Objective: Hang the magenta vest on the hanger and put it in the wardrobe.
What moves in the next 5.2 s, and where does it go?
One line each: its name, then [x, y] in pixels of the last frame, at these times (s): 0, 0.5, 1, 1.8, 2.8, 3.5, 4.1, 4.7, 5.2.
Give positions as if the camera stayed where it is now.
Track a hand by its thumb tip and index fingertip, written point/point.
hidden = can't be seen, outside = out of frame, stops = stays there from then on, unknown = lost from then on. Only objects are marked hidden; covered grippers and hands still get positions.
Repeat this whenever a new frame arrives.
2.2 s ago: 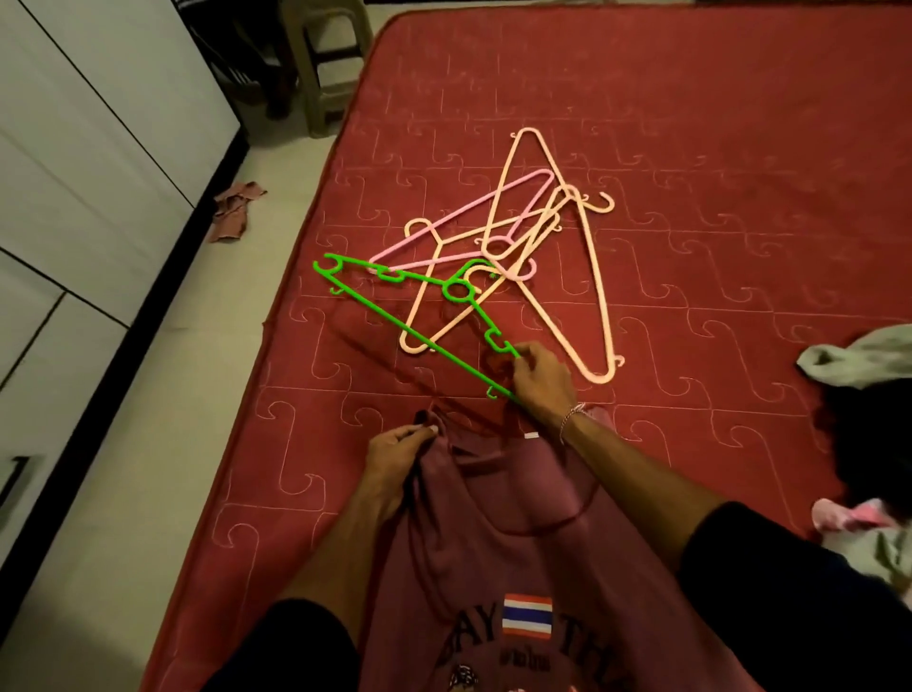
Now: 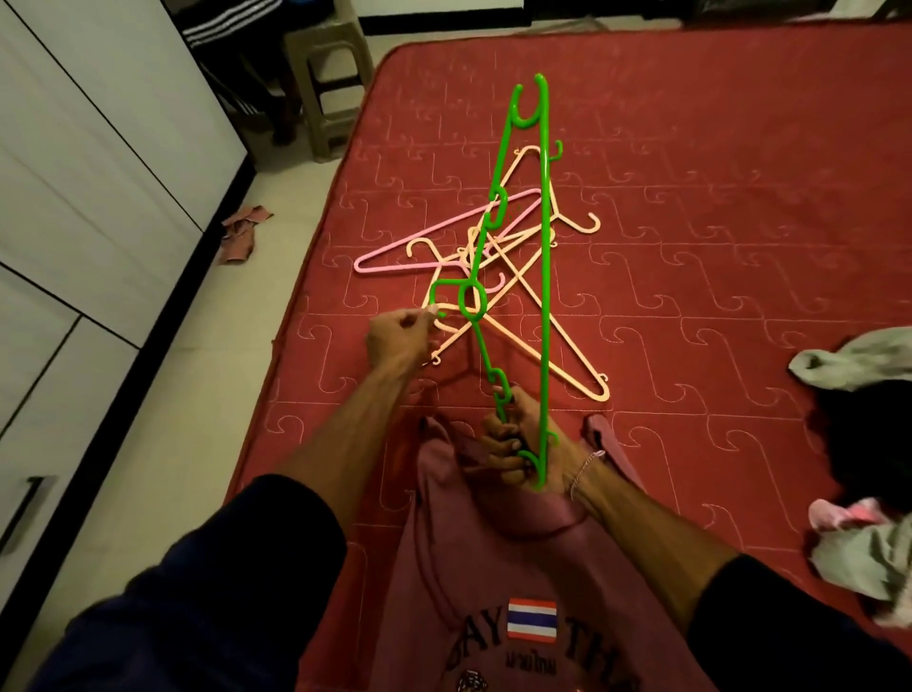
green plastic hanger: hidden hidden [483, 338] [605, 414] [505, 440] [499, 416] [489, 446] [464, 431] [459, 441]
magenta Muay Thai vest: [530, 628] [530, 628] [530, 628] [534, 644] [532, 653] [531, 656] [537, 646] stops
peach plastic hanger: [516, 317] [533, 308] [531, 334] stops
left hand: [433, 308]/[429, 317] [454, 314]/[459, 309] [439, 366]/[439, 367] [420, 420]/[425, 437] [414, 410]/[419, 408] [402, 391]/[380, 379] [617, 487]/[600, 487] [572, 475]/[571, 472] [566, 480]/[563, 478]

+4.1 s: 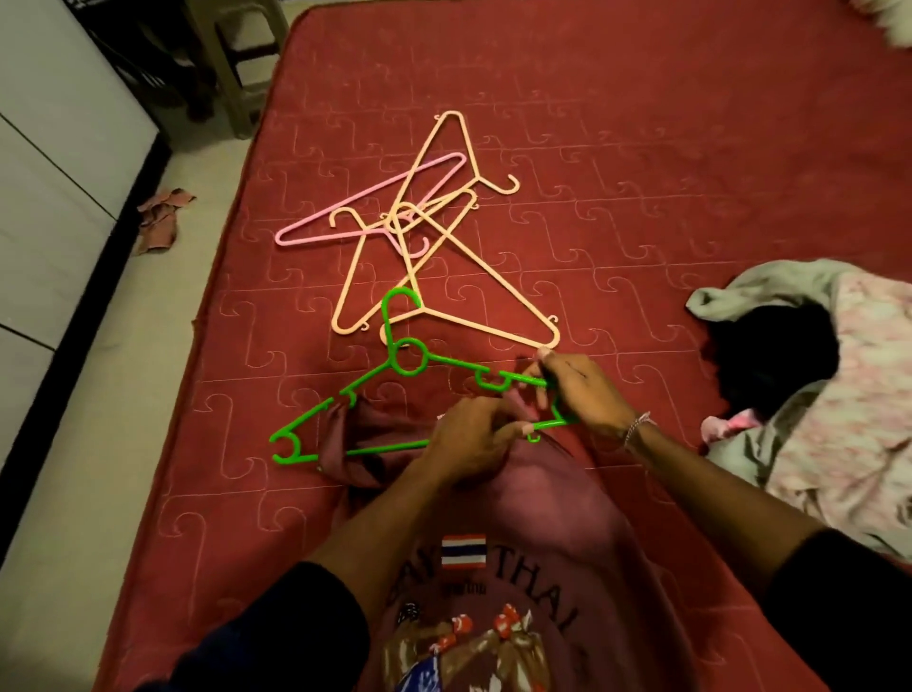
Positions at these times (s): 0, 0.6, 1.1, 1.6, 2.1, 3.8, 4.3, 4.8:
green plastic hanger: [413, 398] [390, 387] [385, 398] [373, 399] [372, 399] hidden hidden [435, 365]
magenta Muay Thai vest: [470, 574] [467, 575] [473, 577] [469, 579] [473, 577] [487, 565] stops
left hand: [531, 422]/[519, 425] [492, 417]/[492, 415] [488, 422]/[486, 422] [479, 421]/[480, 421] [475, 416]/[475, 415] unknown
right hand: [544, 348]/[527, 389] [511, 400]/[530, 407] [571, 374]/[566, 384] [540, 408]/[551, 408] [572, 386]/[574, 390] [516, 363]/[523, 397] [507, 374]/[501, 391] [561, 345]/[578, 336]

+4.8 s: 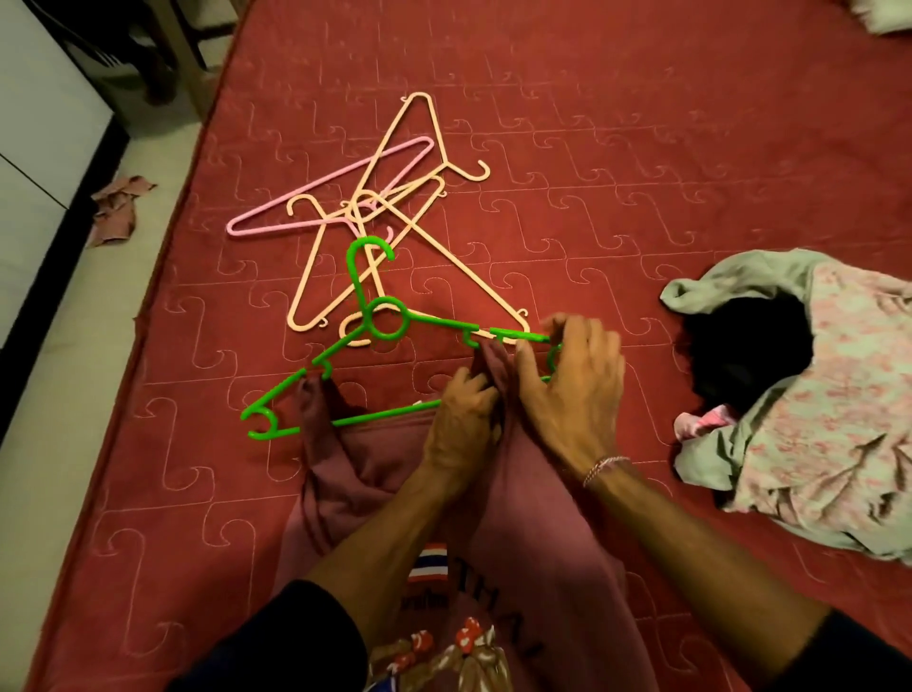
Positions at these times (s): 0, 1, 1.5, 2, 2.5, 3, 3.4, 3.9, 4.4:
green plastic hanger: [392, 364] [397, 320] hidden hidden hidden hidden hidden hidden hidden
magenta Muay Thai vest: [442, 582] outside hidden hidden hidden hidden hidden hidden hidden
left hand: [491, 409]/[500, 400] [214, 303]/[203, 341] unknown
right hand: [525, 342]/[543, 332] [609, 283]/[591, 306] unknown

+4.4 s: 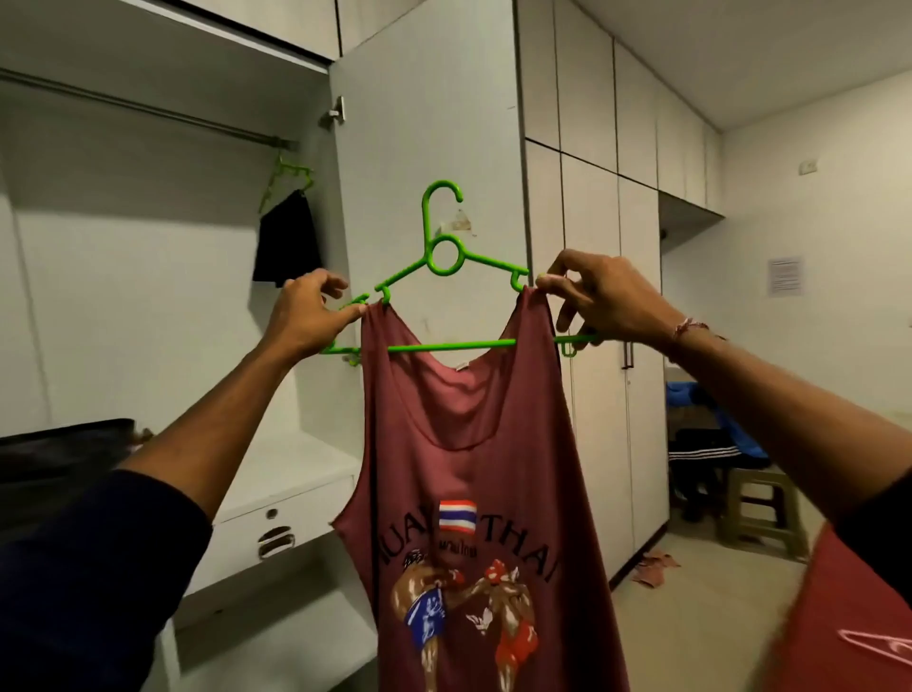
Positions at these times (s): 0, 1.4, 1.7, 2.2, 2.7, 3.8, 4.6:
green plastic hanger: [447, 300] [280, 185] [250, 216] [239, 204] [243, 184] [260, 207] [264, 209]
magenta Muay Thai vest: [463, 556] [293, 322] [276, 333] [256, 308] [262, 290] [272, 304] [281, 323]
left hand: [367, 305]/[345, 287] [261, 248]/[249, 229] [243, 236]/[234, 220] [239, 210]/[231, 193] [244, 209]/[235, 197] [251, 246]/[245, 232] [275, 321]/[267, 301]
right hand: [541, 279]/[550, 286] [312, 172]/[327, 162] [272, 190]/[281, 185] [249, 179]/[264, 172] [257, 161]/[272, 152] [287, 187]/[293, 177] [292, 335]/[295, 314]

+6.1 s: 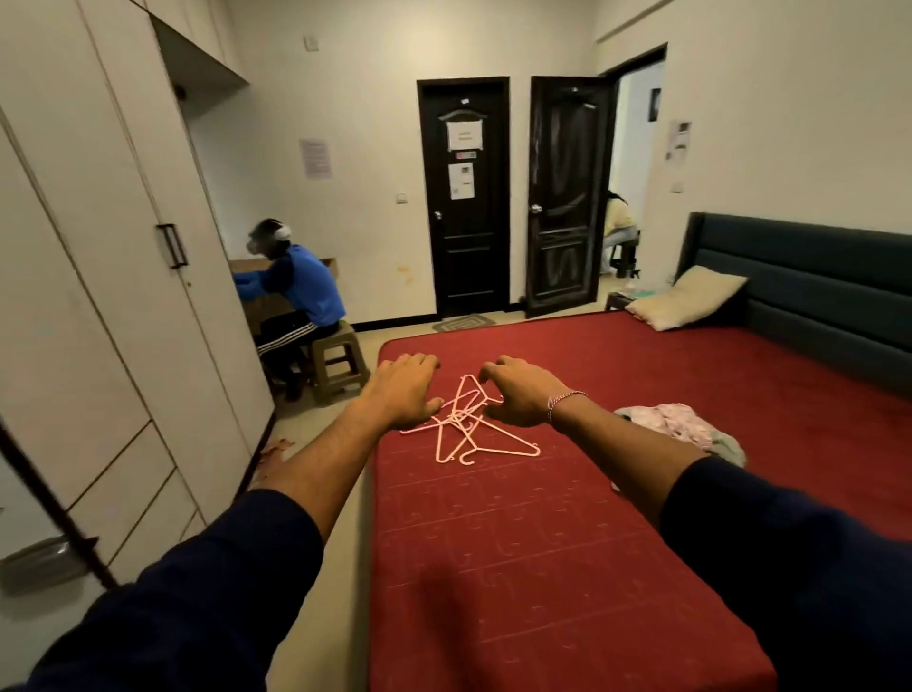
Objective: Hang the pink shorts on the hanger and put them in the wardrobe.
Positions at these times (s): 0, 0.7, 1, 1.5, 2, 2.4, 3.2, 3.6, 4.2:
pink floral shorts: [673, 424] [673, 424] [673, 424] [673, 424] [669, 426] [671, 419] [653, 380] [618, 370] [603, 363]
left hand: [445, 400]/[436, 361] [598, 386]/[592, 358] [616, 393]/[608, 375] [661, 411]/[655, 398] [687, 434]/[683, 425] [692, 420]/[687, 420] [645, 342]/[649, 337] [619, 316]/[617, 320] [593, 289]/[591, 294]
right hand: [481, 411]/[479, 378] [641, 398]/[645, 381] [667, 406]/[670, 393] [698, 425]/[693, 419] [709, 444]/[691, 438] [698, 420]/[692, 416] [660, 371]/[657, 370] [632, 324]/[636, 333] [594, 290]/[597, 303]

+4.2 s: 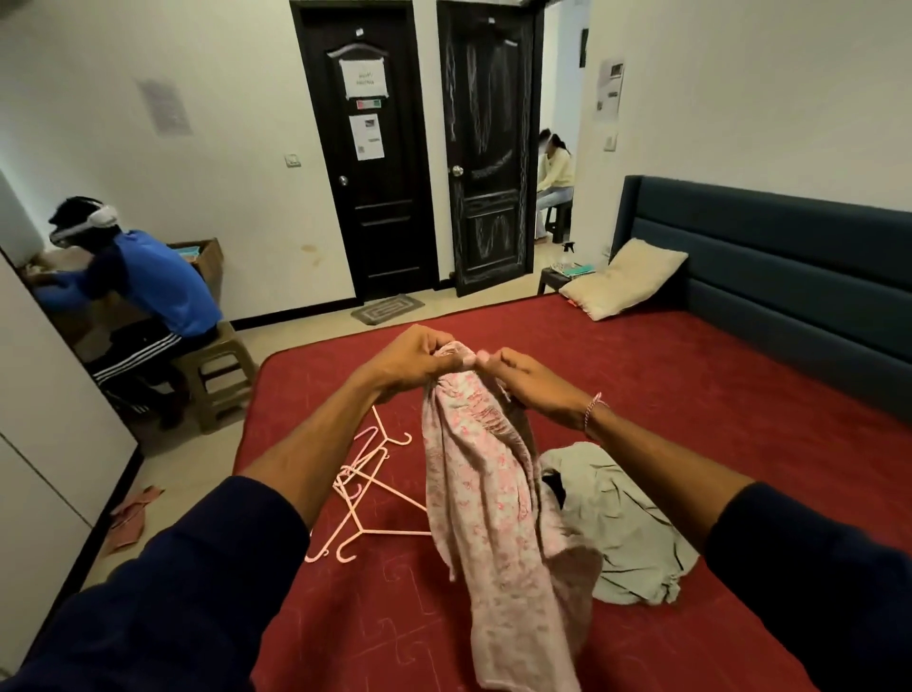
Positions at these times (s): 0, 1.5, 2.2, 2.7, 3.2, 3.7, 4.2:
pink floral shorts: [492, 507] [427, 446] [422, 441] [417, 466] [421, 483] [405, 503] [418, 502]
left hand: [473, 363]/[470, 370] [311, 335]/[287, 335] [287, 325]/[274, 327] [303, 326]/[295, 300] [318, 333]/[318, 323] [378, 375]/[367, 362] [392, 386]/[392, 369]
right hand: [475, 363]/[484, 380] [516, 340]/[550, 350] [500, 325]/[506, 306] unknown

